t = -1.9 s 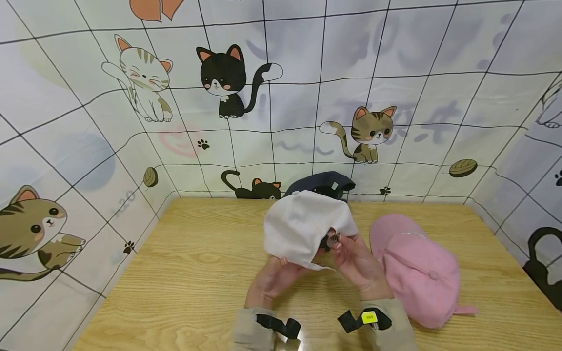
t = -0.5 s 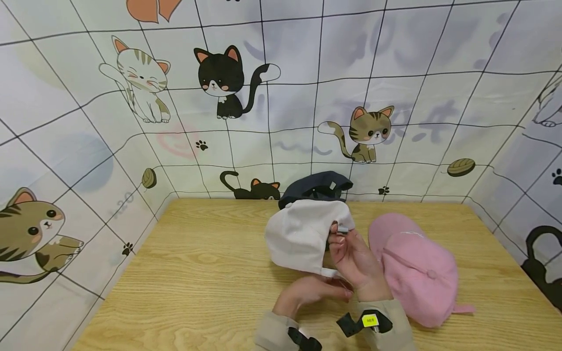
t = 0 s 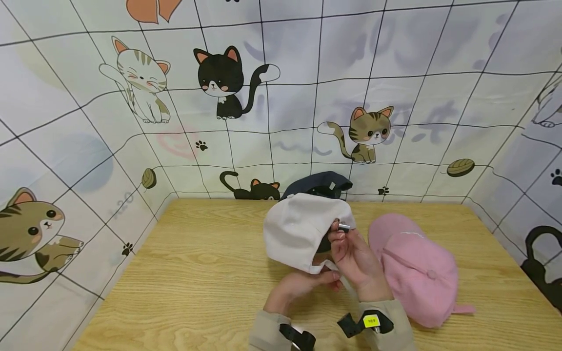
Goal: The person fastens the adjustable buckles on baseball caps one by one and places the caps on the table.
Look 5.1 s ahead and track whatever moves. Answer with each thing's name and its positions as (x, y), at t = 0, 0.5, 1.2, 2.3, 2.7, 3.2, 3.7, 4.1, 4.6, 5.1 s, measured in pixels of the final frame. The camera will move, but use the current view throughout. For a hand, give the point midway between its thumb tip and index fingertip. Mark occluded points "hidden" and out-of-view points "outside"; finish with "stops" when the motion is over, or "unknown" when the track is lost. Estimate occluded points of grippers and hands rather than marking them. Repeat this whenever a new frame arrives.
white baseball cap: (304, 226) (304, 217) (297, 209) (295, 210) (294, 212) stops
left hand: (344, 277) (322, 257) (306, 237) (307, 238) (311, 234) (313, 236) (315, 235) (309, 239) stops
right hand: (348, 225) (346, 224) (337, 229) (333, 230) (332, 229) stops

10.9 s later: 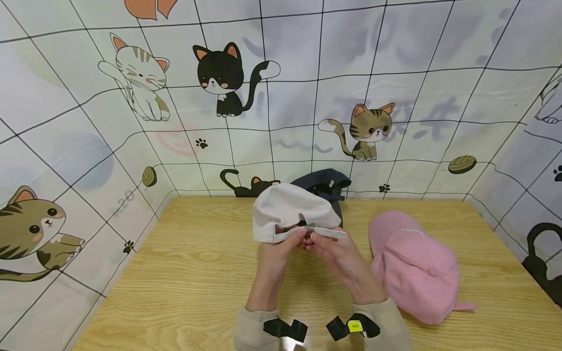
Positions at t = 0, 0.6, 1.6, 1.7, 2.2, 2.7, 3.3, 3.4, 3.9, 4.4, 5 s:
white baseball cap: (294, 209) (294, 209) (294, 208) (294, 208) (296, 205) (294, 209) (297, 227) (298, 231) (304, 230) (313, 230) (303, 227)
left hand: (307, 230) (307, 232) (308, 231) (308, 230) (285, 218) (266, 211) (264, 214) (265, 215) (271, 215) (282, 220) (272, 222)
right hand: (314, 234) (316, 230) (320, 229) (321, 228) (331, 218) (340, 215) (337, 224) (337, 224) (342, 220) (349, 217) (344, 214)

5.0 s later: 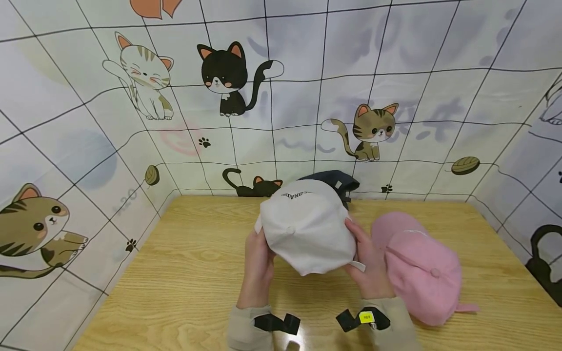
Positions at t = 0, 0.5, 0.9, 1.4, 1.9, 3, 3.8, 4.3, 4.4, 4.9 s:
white baseball cap: (306, 227) (283, 230) (266, 232) (241, 236) (240, 238) (231, 241) stops
left hand: (275, 221) (254, 223) (236, 223) (210, 227) (208, 231) (202, 236) (203, 240) (200, 243) stops
right hand: (348, 214) (324, 220) (304, 221) (279, 223) (276, 226) (268, 240) (263, 241) (259, 241) (260, 240) (264, 235)

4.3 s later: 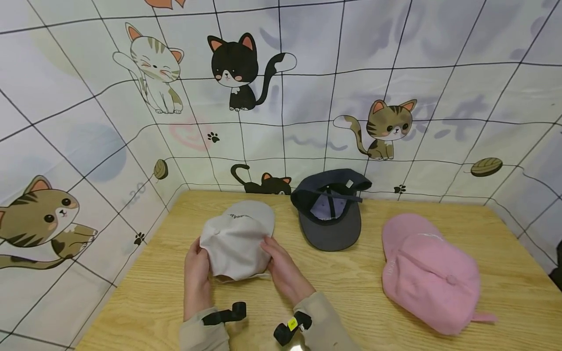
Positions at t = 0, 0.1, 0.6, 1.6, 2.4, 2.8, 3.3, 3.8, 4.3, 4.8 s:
navy blue baseball cap: (330, 207) (330, 207) (330, 207) (330, 207) (330, 207) (330, 207) (330, 207) (336, 208) (318, 215) (316, 216)
left hand: (207, 240) (207, 241) (209, 243) (194, 222) (235, 208) (258, 211) (286, 218) (298, 230) (308, 243) (305, 246)
right hand: (267, 239) (267, 238) (272, 234) (306, 220) (361, 210) (367, 209) (368, 214) (367, 219) (357, 225) (352, 227)

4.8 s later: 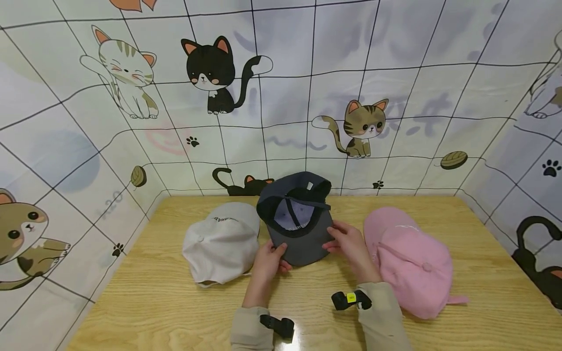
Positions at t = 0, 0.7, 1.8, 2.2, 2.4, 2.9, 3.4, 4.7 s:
navy blue baseball cap: (295, 215) (302, 207) (310, 207) (313, 213) (308, 212) (303, 213) (301, 217) (296, 218)
left hand: (289, 245) (288, 239) (284, 232) (275, 221) (273, 219) (269, 217) (265, 219) (263, 216)
right hand: (333, 224) (334, 225) (333, 227) (336, 232) (337, 231) (333, 227) (349, 213) (328, 219)

